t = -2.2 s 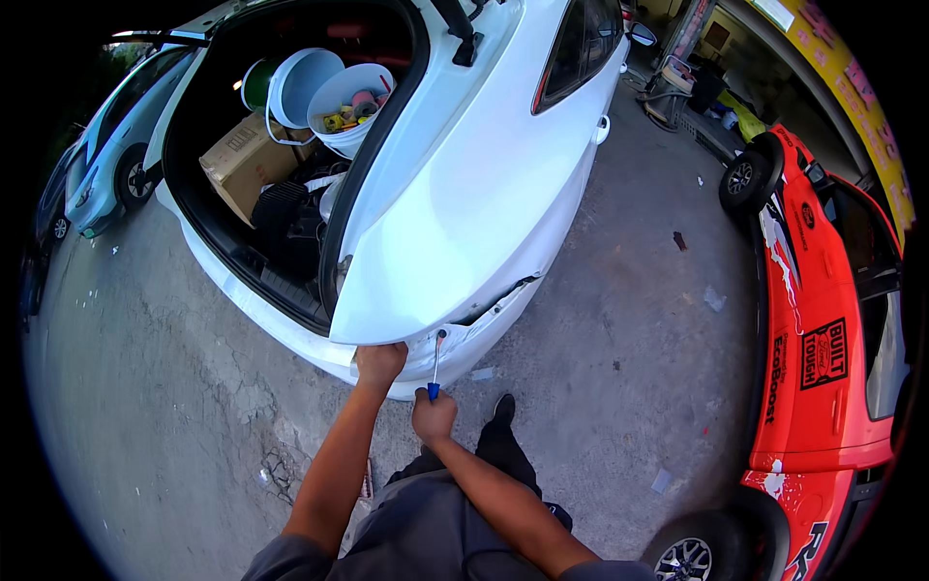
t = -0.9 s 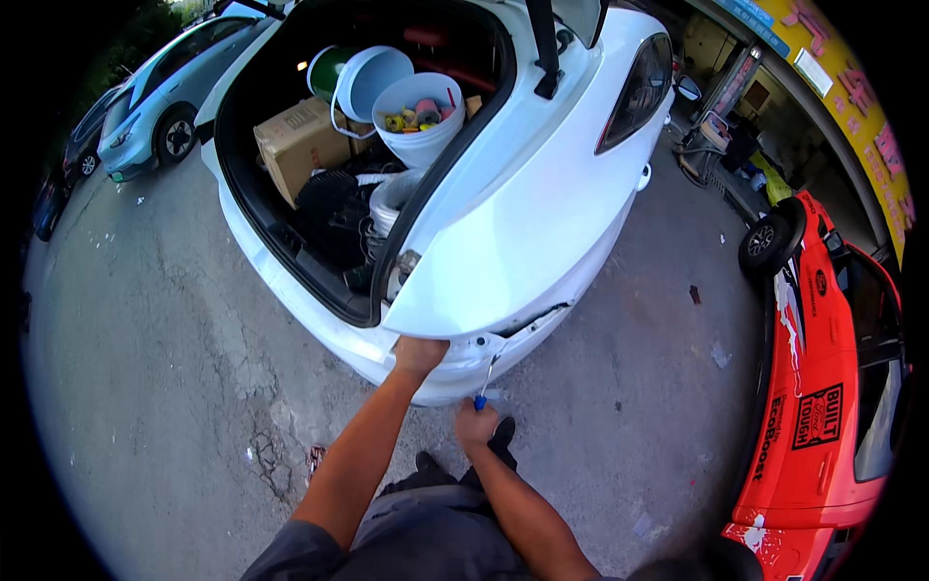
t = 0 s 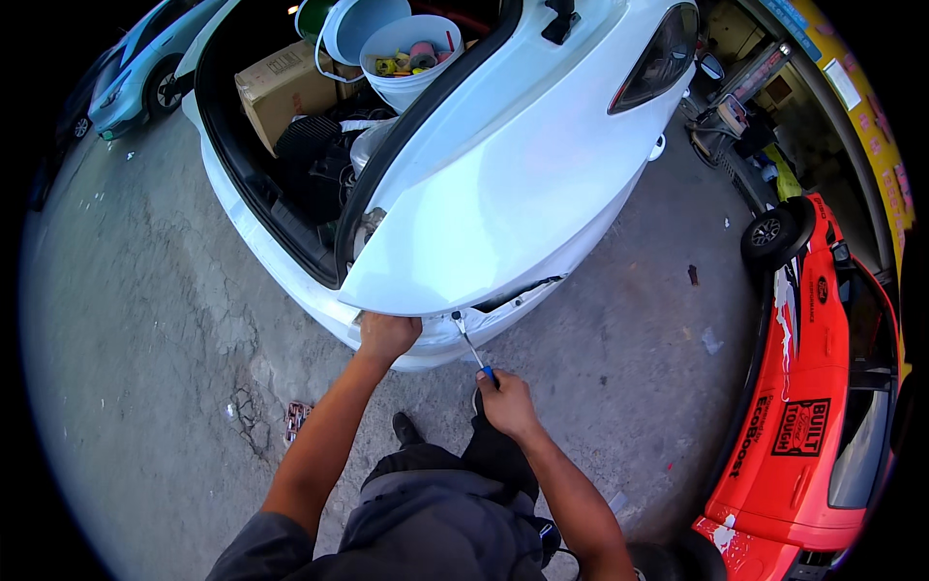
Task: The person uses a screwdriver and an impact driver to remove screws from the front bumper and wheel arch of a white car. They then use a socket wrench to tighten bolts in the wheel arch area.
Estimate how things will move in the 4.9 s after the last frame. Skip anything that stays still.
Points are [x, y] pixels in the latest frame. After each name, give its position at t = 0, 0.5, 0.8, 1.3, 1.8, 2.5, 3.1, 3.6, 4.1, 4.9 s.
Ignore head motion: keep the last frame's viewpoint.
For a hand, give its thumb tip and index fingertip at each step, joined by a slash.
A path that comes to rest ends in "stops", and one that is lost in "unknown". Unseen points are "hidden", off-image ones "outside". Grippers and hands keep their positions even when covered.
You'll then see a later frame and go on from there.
blue-handled ratchet wrench: [475, 352] [478, 345] [470, 349] [467, 361] [490, 340] [490, 332] [478, 351] [475, 341] [478, 340] [493, 324]
right hand: [481, 374]/[486, 386] [484, 361]/[493, 368] [469, 377]/[489, 388] [480, 385]/[490, 387] [503, 353]/[509, 361] [498, 348]/[519, 351] [489, 354]/[487, 384] [487, 356]/[489, 370] [491, 354]/[492, 369] [510, 332]/[529, 340]

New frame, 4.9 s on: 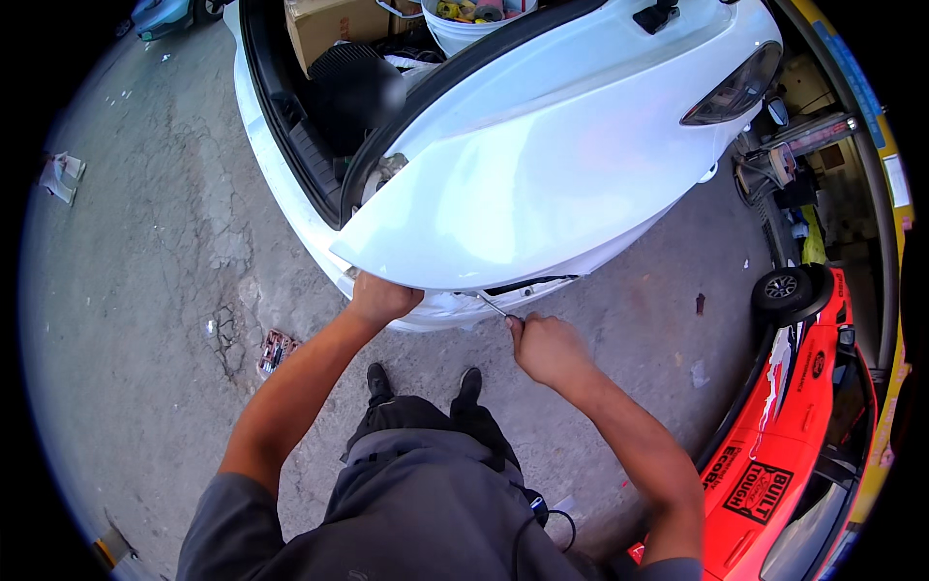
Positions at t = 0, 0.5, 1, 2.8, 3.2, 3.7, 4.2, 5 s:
blue-handled ratchet wrench: [498, 309] [496, 318] [474, 334] [484, 313] [484, 319] [480, 321] [478, 326] [484, 318]
left hand: [415, 276]/[424, 252] [416, 279]/[426, 256] [405, 272]/[416, 255] [405, 265]/[412, 249] [407, 273]/[417, 252] [408, 265]/[415, 248] [402, 261]/[411, 247] [410, 262]/[416, 247]
right hand: [514, 324]/[532, 336] [511, 327]/[525, 351] [484, 340]/[481, 376] [499, 348]/[504, 319] [490, 358]/[497, 328] [484, 345]/[479, 333] [482, 345]/[470, 350] [454, 325]/[465, 343]

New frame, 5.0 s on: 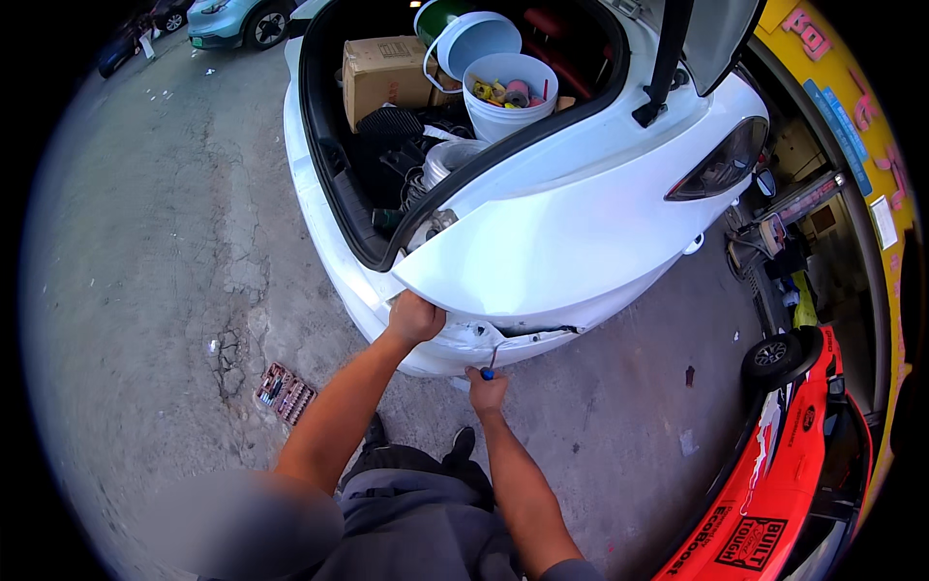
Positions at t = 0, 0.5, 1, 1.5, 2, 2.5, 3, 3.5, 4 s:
blue-handled ratchet wrench: [492, 362] [503, 360] [494, 363] [496, 373] [490, 365] [482, 366] [505, 390] [496, 388] [334, 397]
small metal socket bit: hidden hidden hidden hidden hidden hidden [426, 352] [349, 414] [303, 451]
left hand: [442, 300]/[448, 288] [441, 305]/[449, 289] [472, 324]/[474, 306] [478, 332]/[474, 321] [470, 336]/[465, 328] [470, 337]/[468, 330] [439, 348]/[425, 352] [481, 350]/[474, 337] [296, 455]/[308, 453]
right hand: [465, 366]/[473, 383] [509, 382]/[516, 390] [504, 375]/[506, 397] [499, 391]/[495, 411] [494, 380]/[489, 404] [483, 379]/[485, 392] [506, 405]/[517, 408] [501, 405]/[515, 407] [341, 415]/[357, 410]

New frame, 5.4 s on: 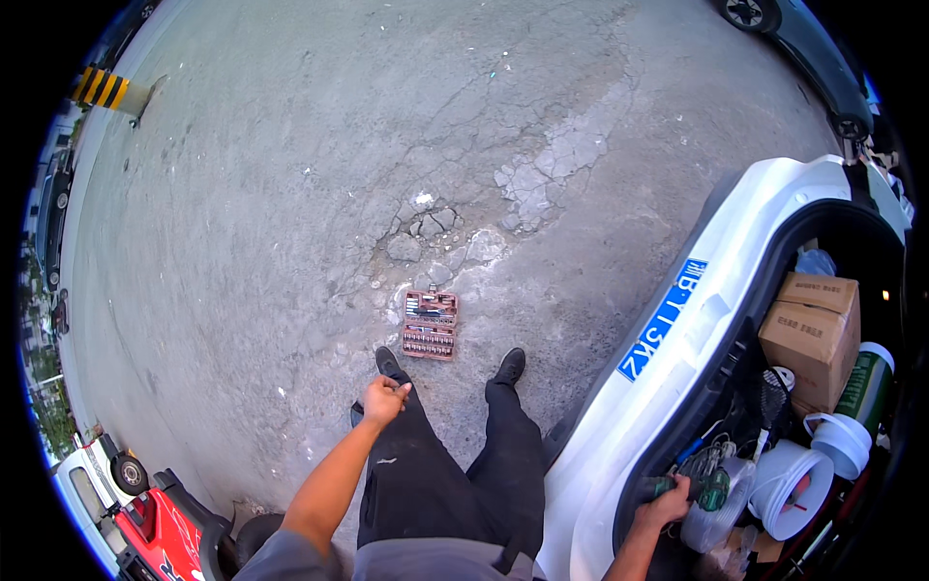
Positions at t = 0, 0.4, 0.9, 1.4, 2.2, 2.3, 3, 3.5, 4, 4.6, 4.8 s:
green cordless impact driver: [694, 488] [516, 406] [492, 420] [498, 417] [495, 414] [498, 418] [502, 419] [496, 416] [493, 415] [501, 418] [502, 416]
left hand: [408, 388]/[398, 389] [415, 353]/[411, 354] [414, 334]/[412, 335] [419, 354]/[413, 355] [436, 359]/[435, 359] [444, 363]/[443, 363] [442, 362]/[440, 361] [436, 362]/[433, 359] [450, 350]/[447, 347] [442, 346]/[439, 347] [421, 347]/[412, 344]
right hand: [677, 479]/[682, 476] [487, 397]/[495, 391] [458, 407]/[465, 404] [464, 406]/[471, 402] [464, 399]/[468, 396] [464, 406]/[469, 402] [466, 409]/[471, 405] [462, 402]/[469, 398] [460, 400]/[466, 394] [467, 406]/[472, 401] [469, 405]/[474, 400]

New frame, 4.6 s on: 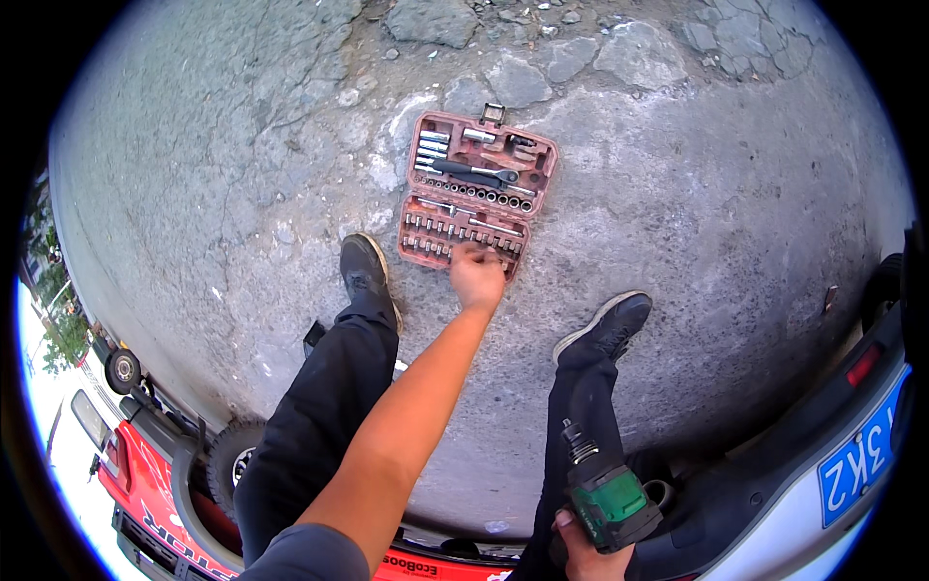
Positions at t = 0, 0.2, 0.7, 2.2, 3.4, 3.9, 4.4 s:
green cordless impact driver: [608, 498] [610, 496] [578, 460] hidden [64, 327] [86, 362] [105, 385]
left hand: [490, 251]/[481, 251] [442, 247]/[423, 237] [404, 287]/[386, 261] [83, 376]/[87, 373] [104, 380]/[107, 378] [107, 405]/[109, 404] [131, 408]/[132, 406]
right hand: [558, 516]/[574, 513] [561, 511]/[579, 508] [541, 475]/[552, 486] unknown

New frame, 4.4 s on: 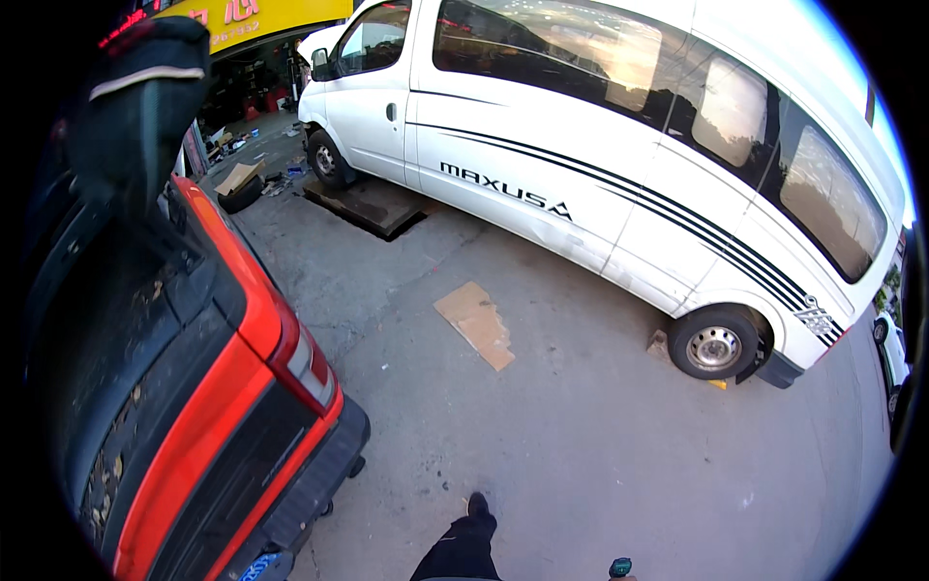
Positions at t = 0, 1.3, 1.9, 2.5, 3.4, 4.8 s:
green cordless impact driver: [620, 568] [361, 203] [315, 166] [278, 132] [270, 126] [276, 143]
left hand: outside [275, 253]/[275, 255] [243, 207]/[243, 209] [236, 143]/[237, 145] [271, 125]/[270, 126] [275, 141]/[274, 144]
right hand: outside [361, 203]/[369, 206] [313, 164]/[319, 166] [278, 130]/[283, 132] [275, 126]/[276, 127] [298, 172]/[299, 174]

